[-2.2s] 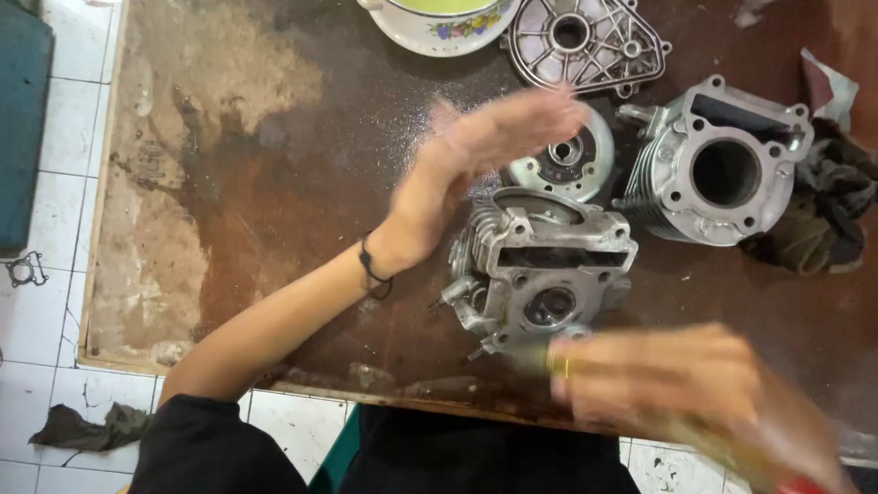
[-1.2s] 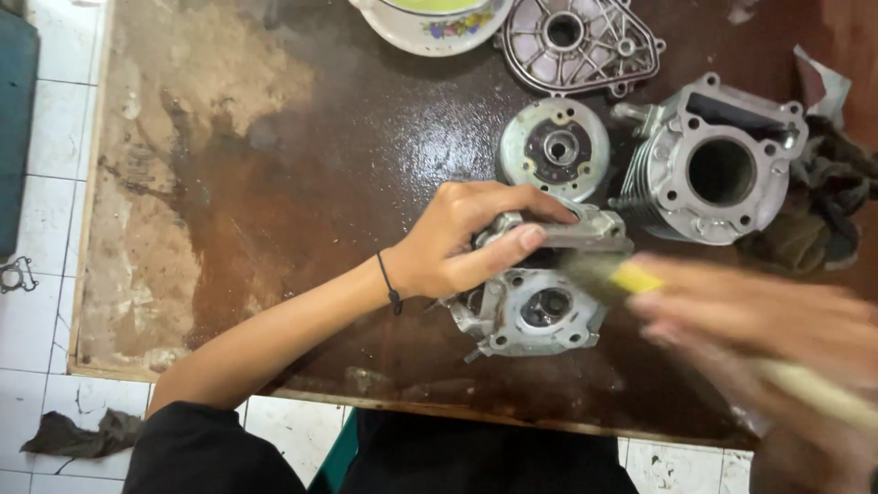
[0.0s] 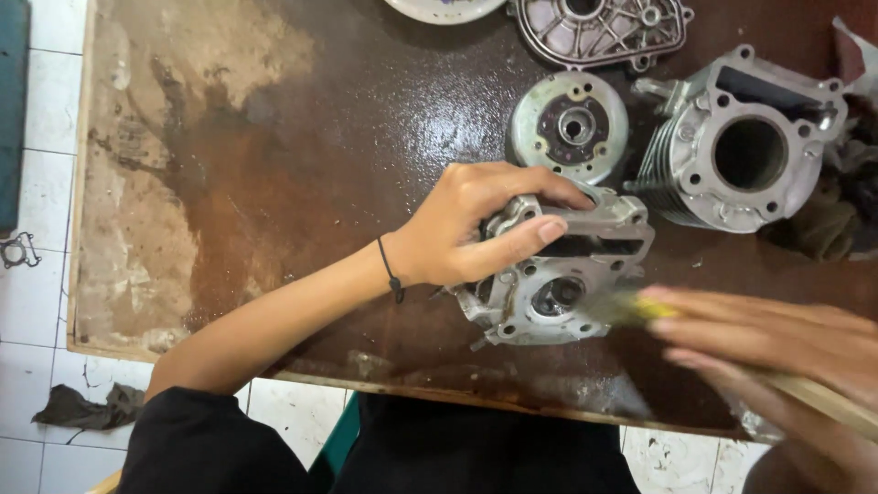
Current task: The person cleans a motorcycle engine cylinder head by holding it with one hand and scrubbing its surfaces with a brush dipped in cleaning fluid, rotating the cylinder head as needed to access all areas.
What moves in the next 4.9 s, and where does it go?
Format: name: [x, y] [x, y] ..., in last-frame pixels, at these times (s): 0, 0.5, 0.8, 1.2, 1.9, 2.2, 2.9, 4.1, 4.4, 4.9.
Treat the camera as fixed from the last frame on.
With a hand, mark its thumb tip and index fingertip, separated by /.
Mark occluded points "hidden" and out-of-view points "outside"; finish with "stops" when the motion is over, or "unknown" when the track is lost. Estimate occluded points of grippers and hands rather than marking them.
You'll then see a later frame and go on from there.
wooden paintbrush with yellow ferrule: [734, 357] [759, 336] [765, 315] [747, 348] [692, 365] [612, 413] [625, 417] [618, 403] [662, 347] [652, 368]
left hand: [553, 226]/[579, 205] [551, 227]/[577, 209] [550, 222]/[578, 205] [546, 228]/[578, 213] [537, 215]/[569, 204] [535, 216]/[569, 202] [531, 223]/[564, 202] [531, 245]/[558, 203] [527, 245]/[558, 199] [536, 237]/[561, 204]
right hand: [690, 376]/[660, 320] [663, 440]/[617, 398] [724, 332]/[721, 285] [717, 377]/[671, 311] [635, 364]/[600, 334] [596, 409]/[559, 393] [622, 443]/[577, 413] [571, 413]/[594, 376] [578, 363]/[591, 313] [652, 384]/[646, 330]

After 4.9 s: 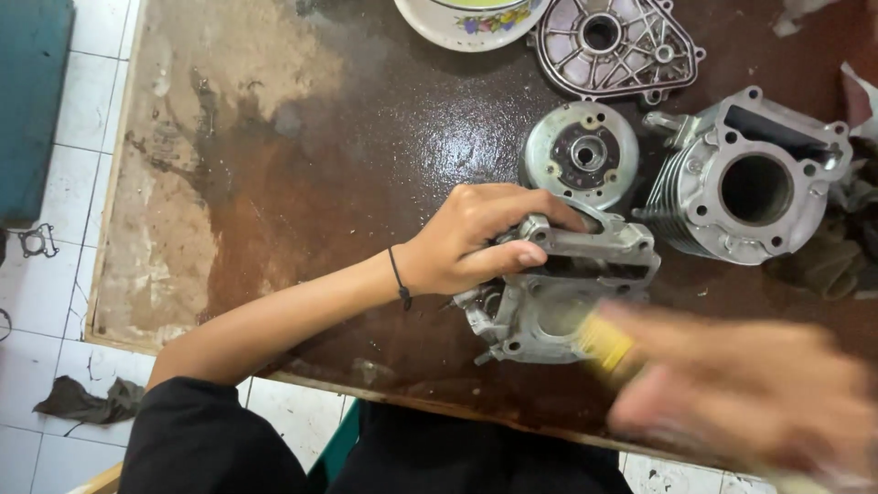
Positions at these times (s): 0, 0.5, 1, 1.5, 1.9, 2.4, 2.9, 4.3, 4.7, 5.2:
wooden paintbrush with yellow ferrule: [652, 391] [565, 435] [615, 392] [694, 353] [677, 354] [656, 404] [562, 446] [533, 443] [551, 425] [558, 430]
left hand: [542, 259]/[567, 229] [536, 249]/[561, 226] [530, 249]/[561, 222] [530, 242]/[555, 222] [530, 243]/[556, 223] [538, 246]/[561, 225] [536, 245]/[562, 224] [531, 236]/[559, 219] [517, 221]/[568, 220] [521, 201]/[562, 222]
right hand: [653, 408]/[647, 353] [557, 454]/[563, 414] [544, 391]/[547, 358] [602, 336]/[634, 305] [604, 344]/[611, 314] [608, 370]/[622, 347] [553, 468]/[549, 428] [553, 463]/[517, 421] [548, 415]/[555, 404] [555, 424]/[557, 409]

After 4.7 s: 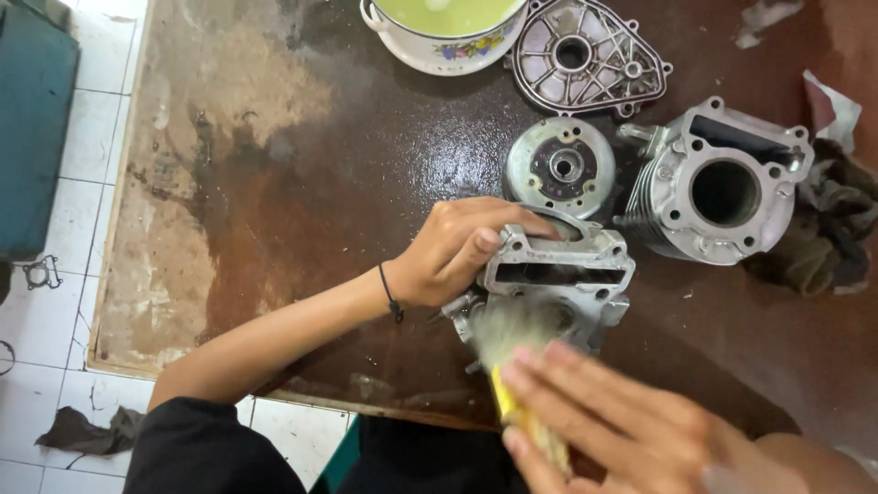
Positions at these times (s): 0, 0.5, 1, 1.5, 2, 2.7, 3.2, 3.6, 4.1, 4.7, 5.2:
wooden paintbrush with yellow ferrule: [538, 428] [543, 431] [538, 428] [606, 380] [610, 370] [548, 448] [532, 453] [543, 443] [540, 468] [559, 443] [590, 402]
left hand: [494, 231]/[548, 229] [500, 212]/[543, 231] [502, 213]/[545, 231] [503, 216]/[542, 231] [500, 221]/[544, 238] [493, 238]/[546, 231] stops
right hand: [536, 419]/[540, 407] [541, 426]/[541, 411] [531, 443]/[520, 427] [568, 418]/[565, 387] [595, 404]/[574, 368] [590, 491]/[544, 477] [579, 492]/[532, 462] [561, 464]/[543, 446] outside/[549, 464] outside/[538, 466] [576, 453]/[550, 417]

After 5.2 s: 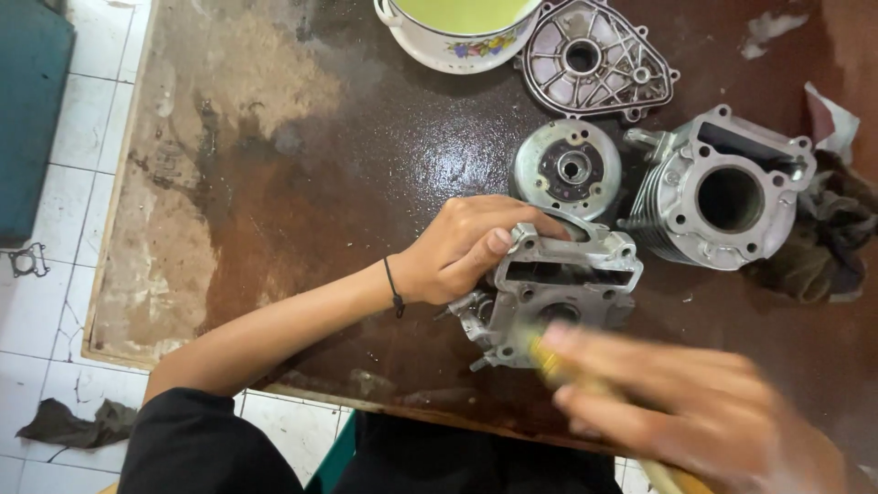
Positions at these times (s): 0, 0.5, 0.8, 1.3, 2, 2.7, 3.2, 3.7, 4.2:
wooden paintbrush with yellow ferrule: [597, 401] [573, 426] [549, 437] [540, 447] [596, 415] [613, 372] [634, 362] [633, 377] [653, 373]
left hand: [508, 235]/[557, 234] [505, 233]/[558, 233] [506, 234]/[561, 233] [508, 234]/[561, 234] [492, 233]/[560, 230] stops
right hand: [582, 451]/[556, 415] [565, 477]/[552, 453] [577, 441]/[558, 431] [567, 447]/[553, 437] [562, 455]/[529, 409] [606, 378]/[605, 335] [582, 390]/[578, 363] [582, 395]/[577, 364] [620, 413]/[596, 387]

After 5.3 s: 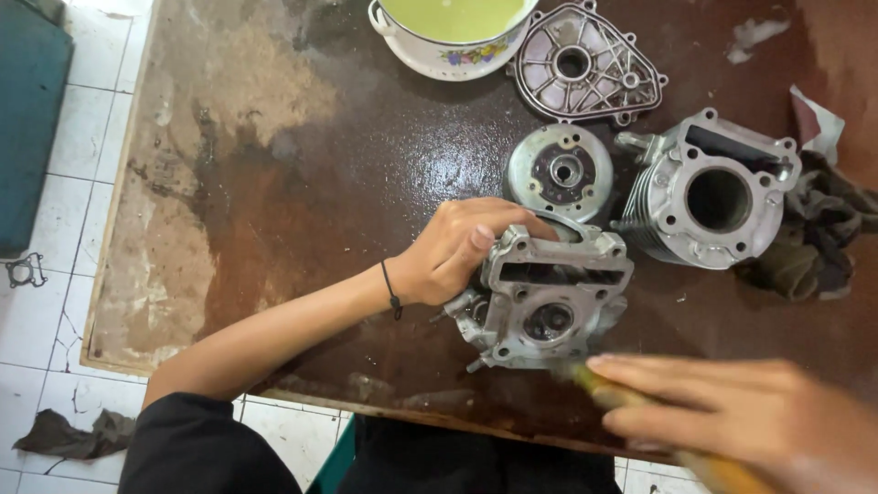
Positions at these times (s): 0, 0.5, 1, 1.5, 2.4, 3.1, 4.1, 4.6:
wooden paintbrush with yellow ferrule: [652, 419] [617, 443] [591, 447] [577, 461] [566, 455] [641, 377] [632, 379] [671, 377]
left hand: [484, 231]/[546, 238] [487, 230]/[544, 234] [484, 231]/[541, 235] [482, 234]/[542, 236] [488, 231]/[543, 236] [490, 232]/[543, 237] [493, 200]/[565, 212] [498, 211]/[561, 235]
right hand: [656, 482]/[624, 431] [640, 451]/[618, 385] [640, 477]/[607, 400] [644, 475]/[605, 422] [631, 486]/[575, 454] [643, 441]/[596, 369] [612, 406]/[594, 366] [658, 404]/[625, 356]

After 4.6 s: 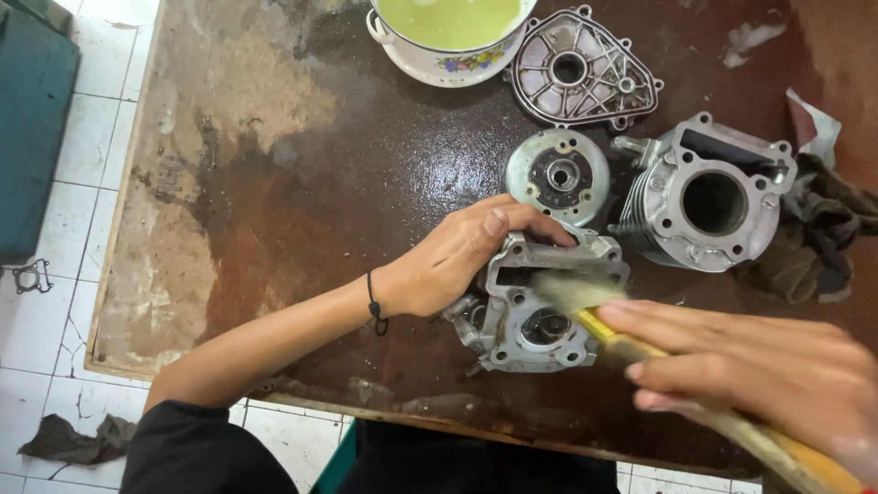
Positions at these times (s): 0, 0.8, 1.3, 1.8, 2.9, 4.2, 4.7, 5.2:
wooden paintbrush with yellow ferrule: [672, 381] [684, 379] [661, 397] [636, 390] [578, 411] [581, 430] [618, 423] [628, 422]
right hand: [659, 408]/[625, 360] [682, 419]/[622, 350] [650, 418]/[604, 348] [623, 391]/[579, 310] [590, 382]/[563, 340] [611, 406]/[571, 355] [586, 420]/[555, 370] [594, 448]/[530, 381]

